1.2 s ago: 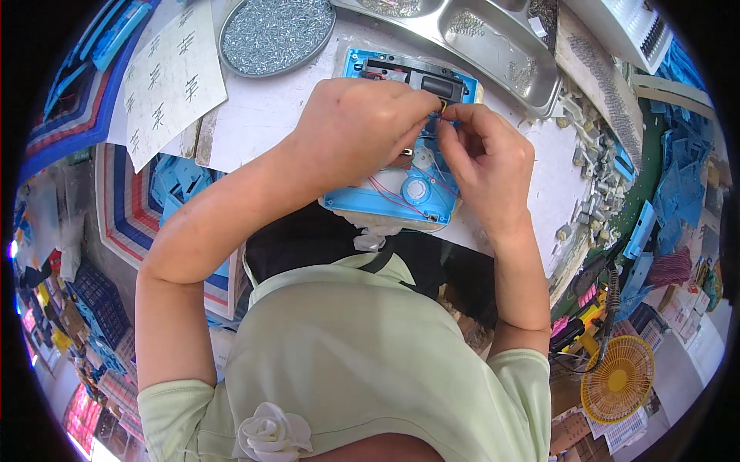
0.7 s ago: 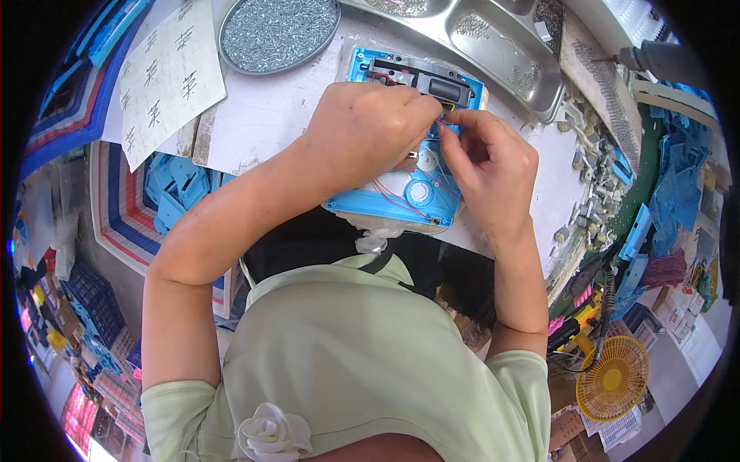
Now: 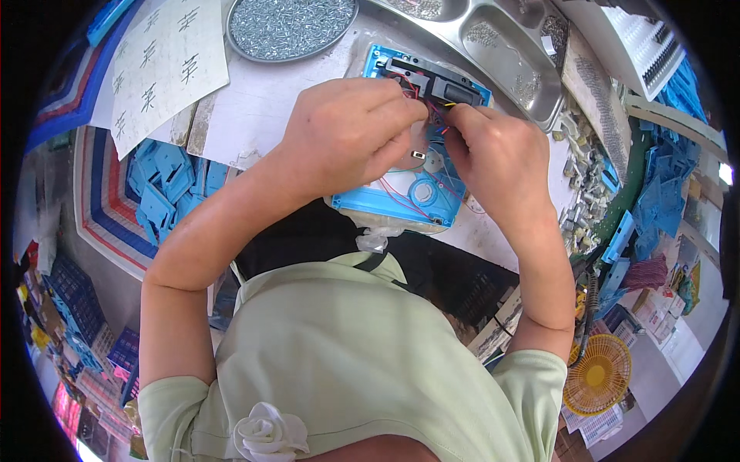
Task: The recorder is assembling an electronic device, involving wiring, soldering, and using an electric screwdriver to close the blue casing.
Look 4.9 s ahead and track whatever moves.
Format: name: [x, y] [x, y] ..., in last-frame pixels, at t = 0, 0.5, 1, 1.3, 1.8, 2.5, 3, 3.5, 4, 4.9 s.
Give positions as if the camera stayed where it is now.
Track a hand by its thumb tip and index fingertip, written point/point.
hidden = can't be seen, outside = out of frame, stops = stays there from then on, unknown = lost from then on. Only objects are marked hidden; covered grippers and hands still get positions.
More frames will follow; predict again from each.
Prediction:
left hand: [396, 122]/[423, 110] [394, 131]/[416, 117] [387, 137]/[409, 126] [383, 138]/[408, 127] [377, 138]/[398, 128] [354, 154]/[379, 145] [424, 164]/[441, 139] [413, 159]/[431, 132] [405, 152]/[418, 140] [409, 167]/[430, 129]
right hand: [455, 134]/[460, 133] [456, 134]/[456, 129] [446, 150]/[442, 125] [458, 158]/[448, 124] [448, 159]/[440, 137] [494, 180]/[498, 149] [450, 216]/[476, 180] [459, 203]/[473, 180] [444, 142]/[453, 135] [445, 138]/[453, 137]

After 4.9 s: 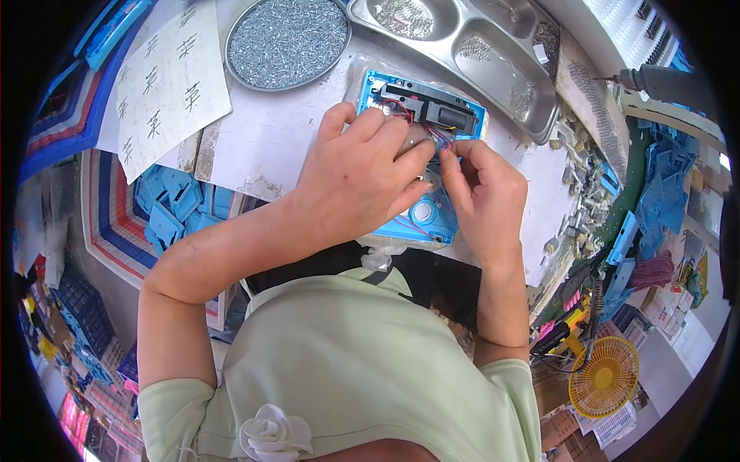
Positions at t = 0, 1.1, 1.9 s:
left hand: [409, 186]/[427, 149] [416, 165]/[428, 142] [422, 155]/[422, 145]

